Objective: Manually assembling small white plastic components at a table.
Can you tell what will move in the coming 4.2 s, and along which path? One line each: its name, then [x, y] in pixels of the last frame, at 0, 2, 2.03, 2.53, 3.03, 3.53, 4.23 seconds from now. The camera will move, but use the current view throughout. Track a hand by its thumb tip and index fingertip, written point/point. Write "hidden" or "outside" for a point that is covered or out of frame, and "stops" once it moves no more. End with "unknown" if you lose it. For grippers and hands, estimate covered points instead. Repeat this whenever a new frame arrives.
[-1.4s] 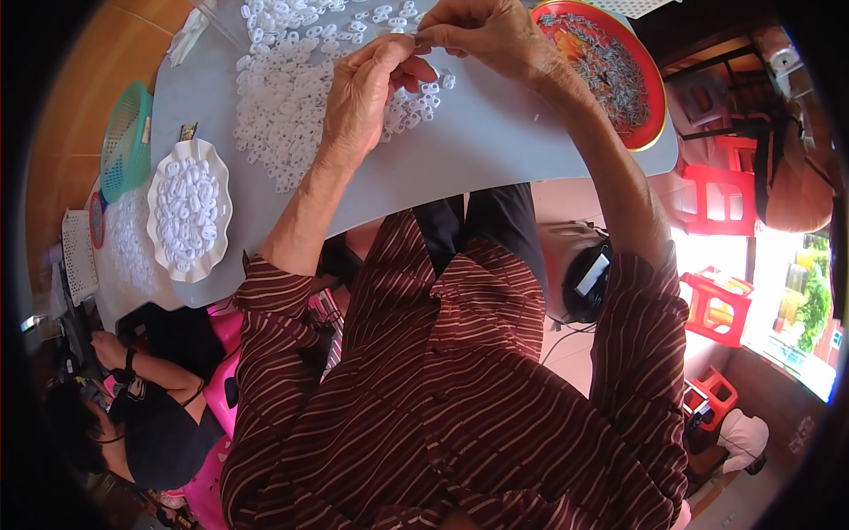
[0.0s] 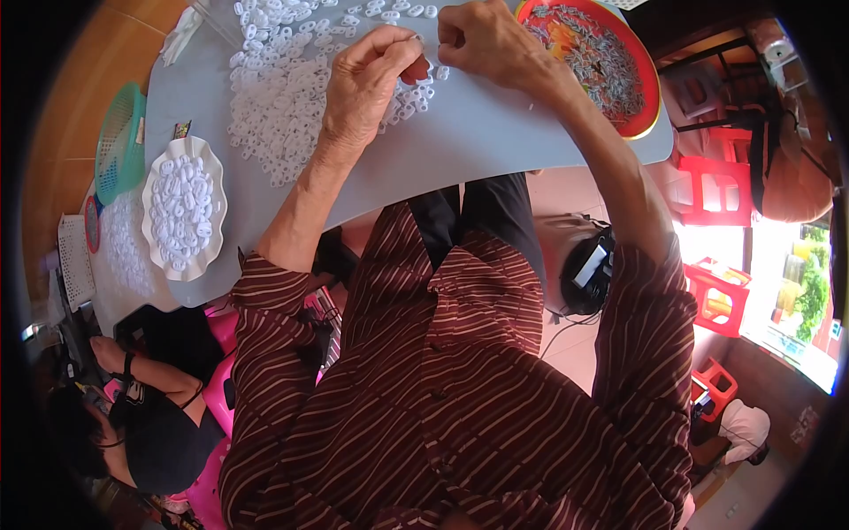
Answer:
left hand: [413, 45]/[422, 50] [443, 73]/[449, 81] [442, 73]/[448, 81] [438, 73]/[446, 83] [435, 75]/[439, 87] [437, 79]/[440, 94] [444, 78]/[444, 88]
right hand: [450, 44]/[451, 41] [468, 69]/[456, 64] [468, 69]/[456, 65] [464, 72]/[464, 57] [462, 77]/[464, 60] [458, 79]/[453, 85] [466, 72]/[454, 81]

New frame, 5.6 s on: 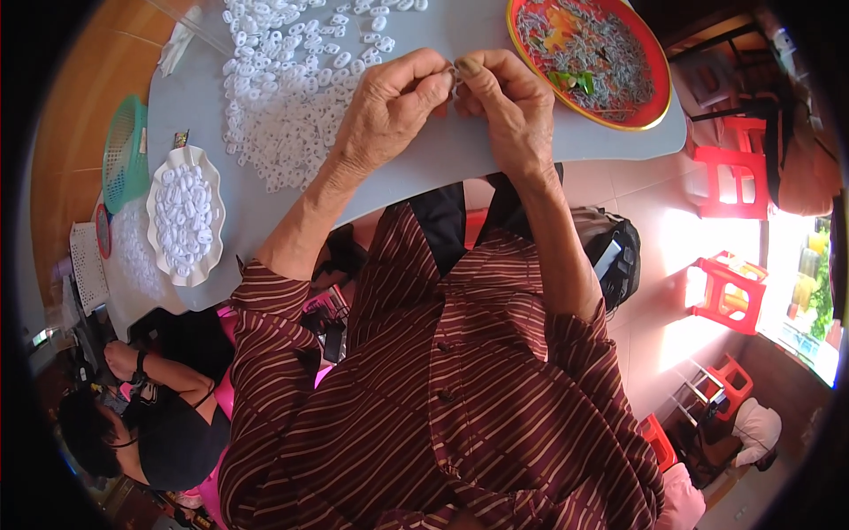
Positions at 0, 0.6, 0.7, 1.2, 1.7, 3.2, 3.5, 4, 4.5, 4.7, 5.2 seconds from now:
white oval plastic shell: hidden hidden hidden hidden hidden [445, 29] [462, 43] [450, 44] [448, 46] [449, 49] [452, 55]
left hand: [449, 77]/[439, 86] [441, 63]/[432, 68] [430, 35]/[424, 38] [415, 12]/[419, 5] outside [437, 31]/[432, 25] [449, 42]/[449, 63] [439, 38]/[427, 54] [436, 42]/[424, 58] [438, 44]/[428, 58] [442, 54]/[433, 61]
right hand: [467, 65]/[458, 69] [459, 65]/[456, 75] [463, 63]/[460, 69] [456, 71]/[457, 79] [460, 70]/[457, 75] [461, 66]/[458, 72] [473, 57]/[465, 59] [459, 67]/[463, 52] [457, 67]/[466, 49] [456, 69]/[465, 52] [455, 69]/[459, 46]

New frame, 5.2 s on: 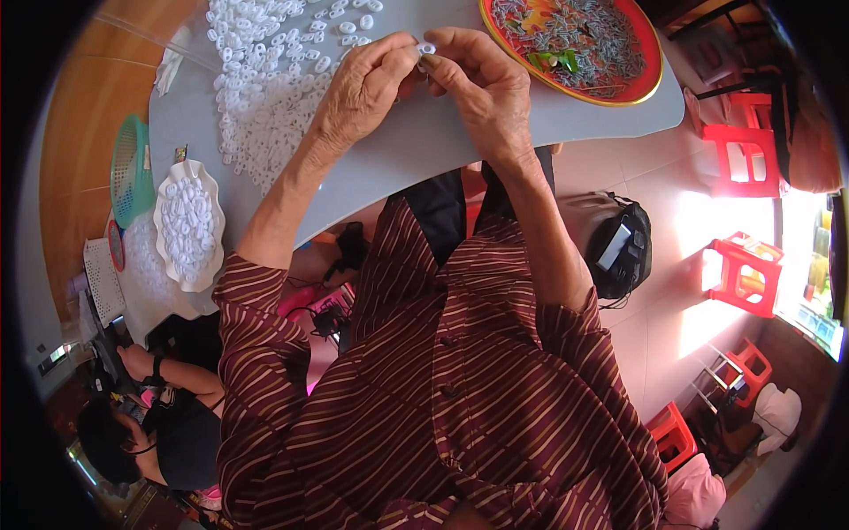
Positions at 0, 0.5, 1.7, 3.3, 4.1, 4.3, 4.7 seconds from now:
white oval plastic shell: [426, 49] [421, 59] [420, 64] [420, 70] stops
left hand: [414, 49]/[409, 57] [404, 50]/[397, 63] [403, 52]/[394, 61] [407, 63]/[398, 71] [403, 56]/[396, 68] [402, 56]/[392, 68] [400, 63]/[400, 57]
right hand: [429, 62]/[432, 39] [413, 81]/[422, 47] [412, 83]/[421, 58] [416, 89]/[420, 55] [408, 87]/[417, 53] [405, 90]/[415, 57] [405, 86]/[416, 62]

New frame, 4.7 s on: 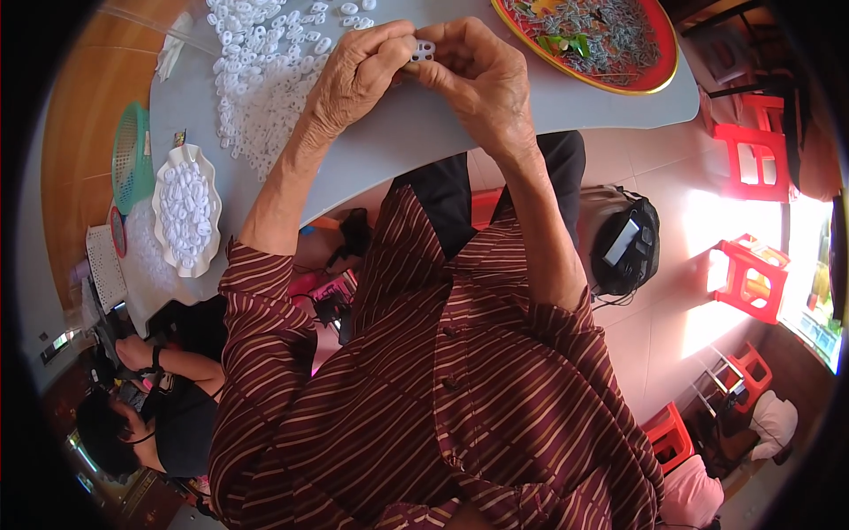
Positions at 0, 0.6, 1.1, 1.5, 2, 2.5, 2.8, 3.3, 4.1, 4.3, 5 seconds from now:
right hand: [413, 68]/[425, 43] [422, 66]/[426, 42] [415, 69]/[423, 42] [413, 67]/[425, 42] [417, 66]/[430, 46] [423, 56]/[431, 34] [429, 56]/[439, 29] [430, 59]/[442, 27] [425, 59]/[438, 30] [414, 69]/[427, 38] [419, 71]/[435, 52]

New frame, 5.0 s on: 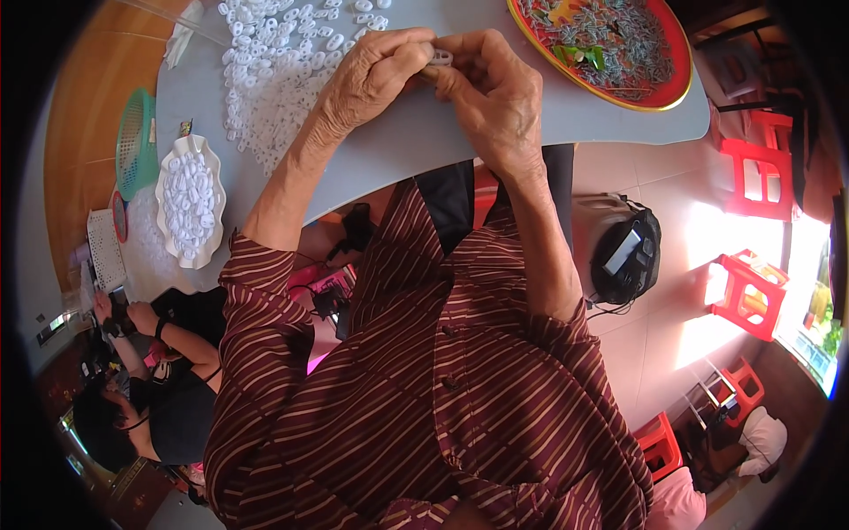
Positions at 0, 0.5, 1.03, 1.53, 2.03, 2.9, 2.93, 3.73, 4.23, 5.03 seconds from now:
left hand: [426, 48]/[431, 41] [430, 42]/[430, 43] [435, 43]/[427, 55] [308, 2]/[332, 28] outside/[332, 20] outside/[350, 18] outside/[352, 18] [377, 8]/[384, 11] [362, 5]/[371, 1] [397, 22]/[409, 29]
right hand: [430, 72]/[447, 54] [433, 67]/[445, 47] [447, 56]/[446, 44] outside outside [392, 2]/outside [394, 3]/outside outside [440, 16]/[439, 6] [441, 33]/[436, 32]

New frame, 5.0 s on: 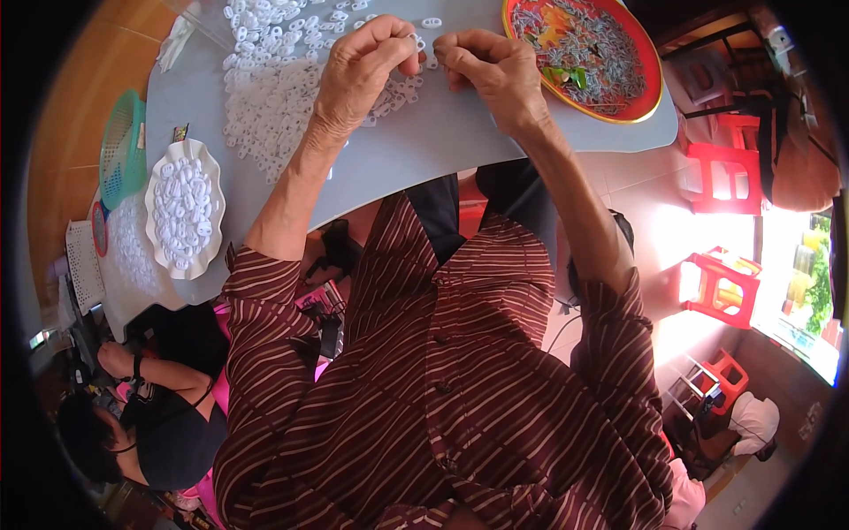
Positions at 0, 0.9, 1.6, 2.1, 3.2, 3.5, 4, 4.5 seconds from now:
small white plastic insert with metal pin: [419, 42] [437, 53] [443, 55] [442, 58] [461, 50] [462, 46] [458, 49] hidden
white oval plastic shell: [431, 23] [431, 23] [431, 23] [431, 23] hidden hidden [446, 31] [456, 37]
left hand: [407, 39]/[415, 47] [430, 56]/[429, 55] [441, 60]/[438, 57] [436, 57]/[439, 56] [436, 17]/[433, 7] [422, 23]/[420, 13] [432, 31]/[439, 26] [443, 40]/[443, 44]
right hand: [445, 52]/[439, 51] [449, 43]/[451, 30] [453, 44]/[450, 58] stops

